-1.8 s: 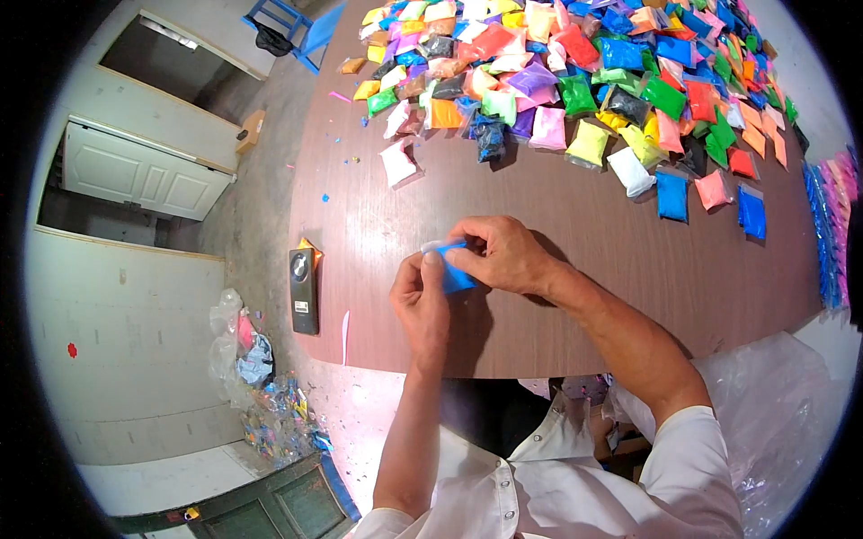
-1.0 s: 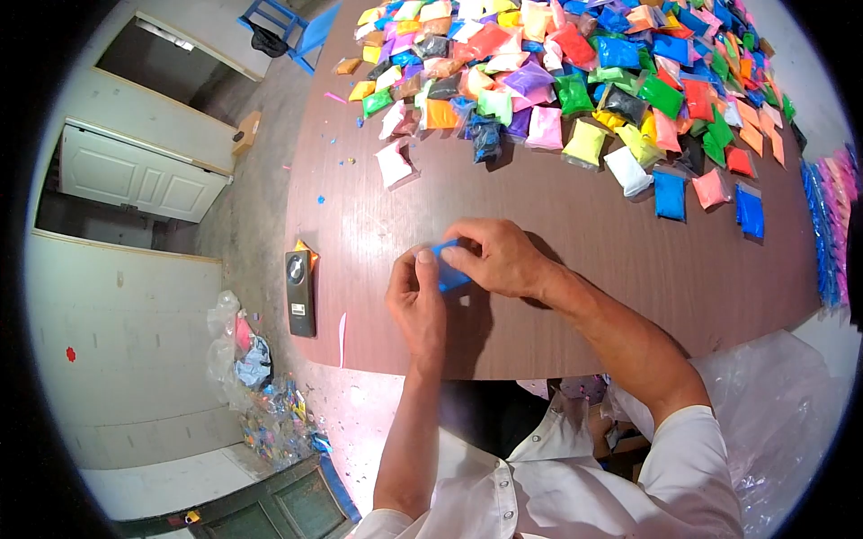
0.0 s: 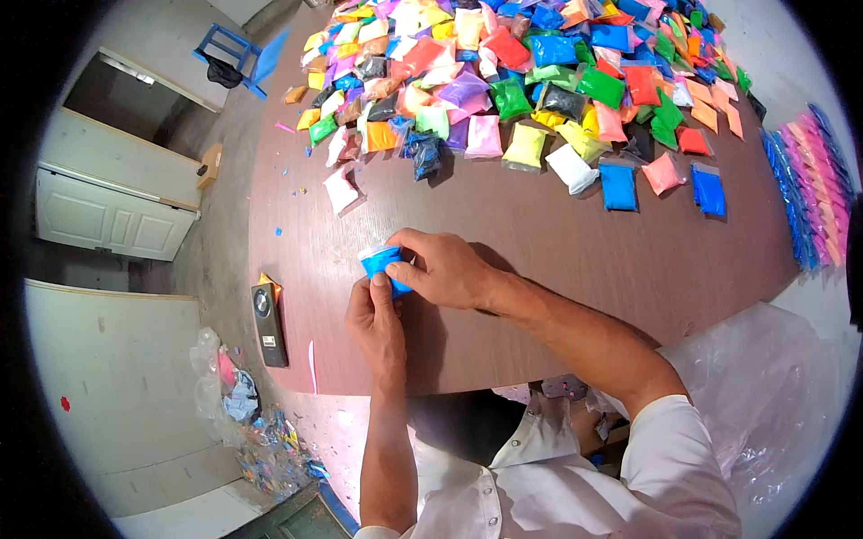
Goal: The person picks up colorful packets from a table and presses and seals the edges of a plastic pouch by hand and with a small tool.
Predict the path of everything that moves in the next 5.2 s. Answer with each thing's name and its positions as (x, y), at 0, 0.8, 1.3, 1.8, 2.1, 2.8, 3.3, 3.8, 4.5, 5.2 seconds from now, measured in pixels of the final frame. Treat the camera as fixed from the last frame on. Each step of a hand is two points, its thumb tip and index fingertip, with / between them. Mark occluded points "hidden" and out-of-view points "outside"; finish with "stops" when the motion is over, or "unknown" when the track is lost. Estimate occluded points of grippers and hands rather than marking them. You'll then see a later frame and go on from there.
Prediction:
blue clay packet: (387, 268) (389, 261) (395, 278) (403, 293) (402, 295) (415, 312) (429, 339) (427, 345) (426, 351) (405, 448)
left hand: (377, 276)/(391, 280) (383, 274)/(392, 273) (379, 276)/(390, 273) (378, 276)/(394, 285) (367, 277)/(386, 290) (435, 323)/(430, 309) (425, 353)/(429, 339) (410, 342)/(418, 328) (401, 334)/(415, 328) (393, 442)/(402, 437)
right hand: (394, 271)/(394, 250) (397, 260)/(397, 245) (396, 265)/(395, 259) (398, 262)/(398, 259) (397, 264)/(394, 265) (426, 291)/(425, 283) (439, 314)/(438, 310) (432, 318)/(437, 315) (425, 333)/(433, 329) (400, 438)/(411, 439)

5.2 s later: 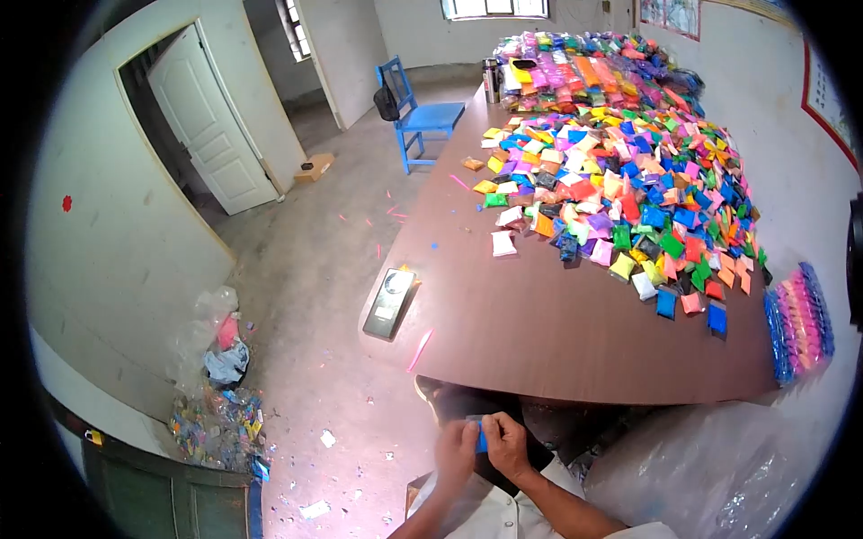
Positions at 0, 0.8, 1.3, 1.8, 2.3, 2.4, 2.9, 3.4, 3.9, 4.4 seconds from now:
blue clay packet: (479, 434) (485, 417) (496, 420) (485, 424) (481, 427) (480, 429) (481, 438) (483, 432) stops
left hand: (473, 425)/(474, 427) (486, 426)/(482, 441) (494, 426)/(492, 441) (486, 431)/(485, 431) (478, 424)/(481, 427) (474, 423)/(478, 428) (472, 424)/(475, 427) (468, 424)/(473, 430) (475, 423)/(477, 422) (464, 422)/(469, 428)
right hand: (487, 418)/(487, 427) (497, 409)/(493, 420) (504, 411)/(498, 420) (494, 418)/(491, 418) (488, 425)/(488, 418) (487, 425)/(487, 420) (486, 427)/(486, 427) (492, 419)/(490, 421) (486, 423)/(484, 420) (484, 425)/(482, 420)

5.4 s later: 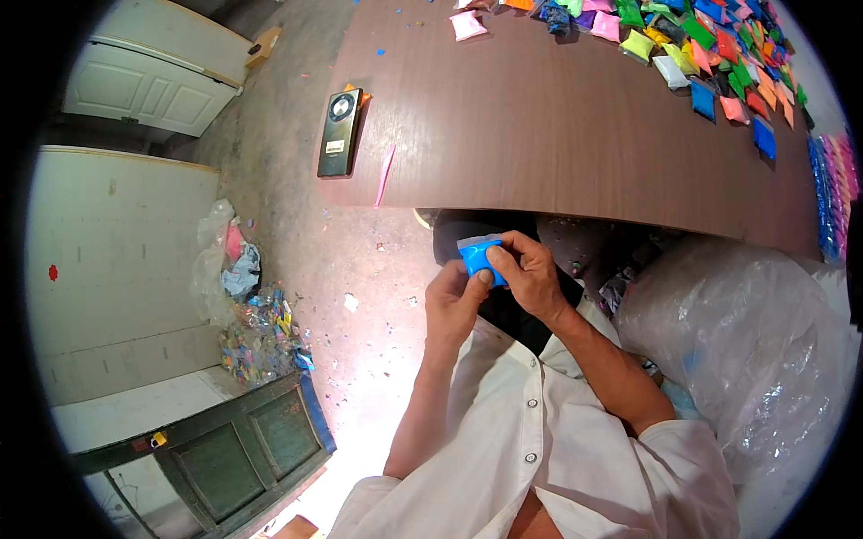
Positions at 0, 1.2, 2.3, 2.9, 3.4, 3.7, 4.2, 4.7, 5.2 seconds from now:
blue clay packet: (481, 260) (474, 262) (480, 263) (476, 272) (479, 286) (468, 281) (460, 287) (449, 293) (446, 263)
left hand: (487, 272)/(484, 270) (492, 274)/(486, 271) (475, 263)/(479, 261) (463, 259)/(469, 260) (465, 264)/(471, 266) (455, 262)/(462, 262) (443, 281)/(450, 281) (443, 290)/(450, 285) (444, 271)/(445, 270)
right hand: (491, 253)/(487, 251) (491, 251)/(488, 250) (494, 249)/(491, 250) (485, 260)/(484, 257) (482, 268)/(482, 267) (475, 273)/(474, 261) (467, 280)/(465, 271) (462, 283)/(458, 280) (455, 257)/(457, 245)

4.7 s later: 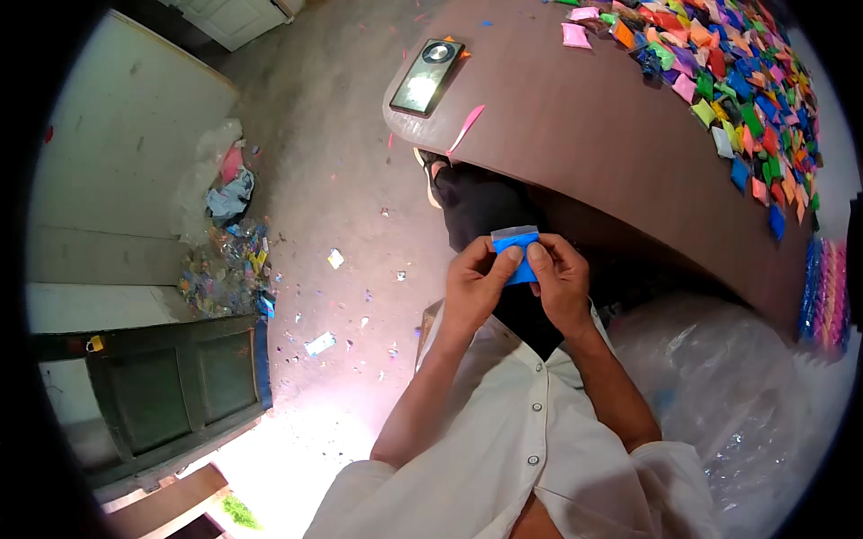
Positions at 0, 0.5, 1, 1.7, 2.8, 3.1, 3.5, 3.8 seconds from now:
blue clay packet: (515, 255) (516, 226) (542, 156) (593, 126) (636, 100) (655, 90) stops
left hand: (514, 249)/(517, 248) (516, 232)/(513, 234) (533, 183)/(523, 160) (588, 126)/(584, 125) (628, 89)/(623, 102) (650, 73)/(647, 83) (650, 73)/(644, 79) (644, 68)/(639, 75)
right hand: (532, 248)/(524, 246) (531, 223)/(529, 214) (541, 177)/(551, 151) (600, 120)/(589, 114) (649, 92)/(645, 91) (667, 83)/(663, 81) (661, 82)/(661, 80) (660, 80)/(658, 79)

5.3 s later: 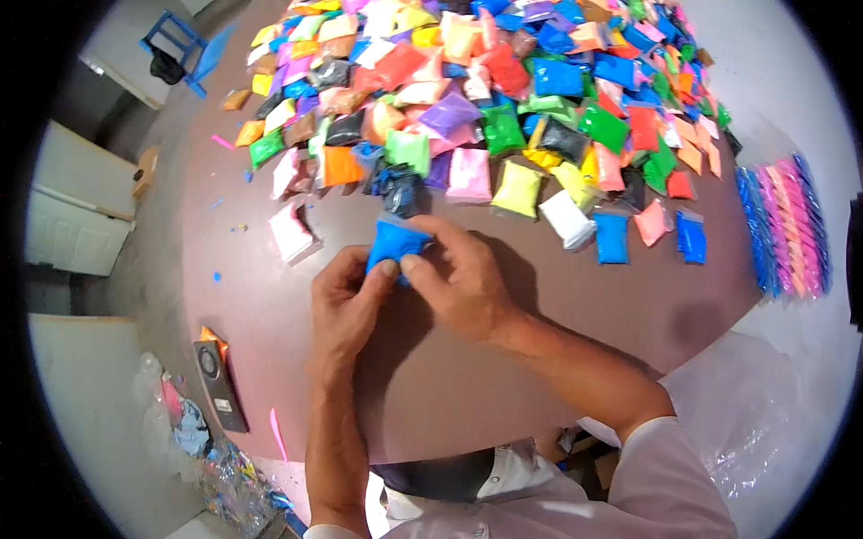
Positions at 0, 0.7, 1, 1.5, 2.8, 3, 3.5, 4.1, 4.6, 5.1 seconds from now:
blue clay packet: (396, 245) (401, 246) (397, 248) (405, 255) (337, 369) (339, 366) (342, 366) (333, 365) stops
blue clay packet: (612, 237) (612, 237) (612, 237) (612, 237) (378, 355) (380, 354) (385, 350) (639, 257) (633, 273) (641, 266)
left hand: (389, 263)/(388, 261) (403, 270)/(396, 253) (401, 273)/(393, 252) (390, 266)/(391, 260) (330, 403)/(317, 389) (332, 399)/(317, 385) (343, 402)/(331, 387) (338, 401)/(327, 382) (328, 396)/(320, 377) (327, 395)/(319, 374)
right hand: (412, 260)/(411, 230) (412, 260)/(413, 233) (410, 254)/(411, 231) (409, 269)/(406, 247) (376, 399)/(372, 373) (376, 398)/(369, 368) (386, 394)/(378, 367) (644, 296)/(655, 273) (640, 279)/(644, 261) (580, 95)/(589, 72)

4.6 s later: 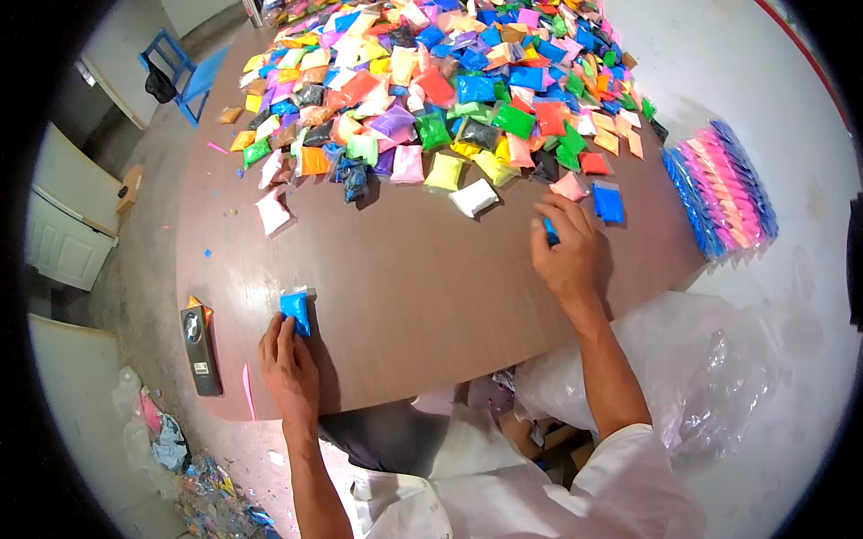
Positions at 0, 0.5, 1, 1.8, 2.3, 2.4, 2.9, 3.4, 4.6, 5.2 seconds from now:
blue clay packet: (475, 89) (475, 89) (475, 89) (519, 110) (480, 324) (443, 357) (556, 274) (585, 237) (402, 381) (393, 377)
left hand: (294, 338)/(288, 319) (293, 339)/(287, 318) (296, 336)/(286, 318) (300, 343)/(291, 327) (348, 376)/(336, 361) (397, 392)/(388, 374) (409, 399)/(403, 381) (409, 391)/(403, 378) (384, 368)/(389, 370) (383, 374)/(386, 369)
right hand: (544, 223)/(543, 206) (488, 97)/(496, 80) (489, 102)/(494, 95) (526, 118)/(534, 114) (491, 338)/(493, 314) (455, 367)/(455, 339) (562, 281)/(565, 265) (594, 242)/(601, 234) (400, 363)/(399, 356) (398, 358)/(399, 353)

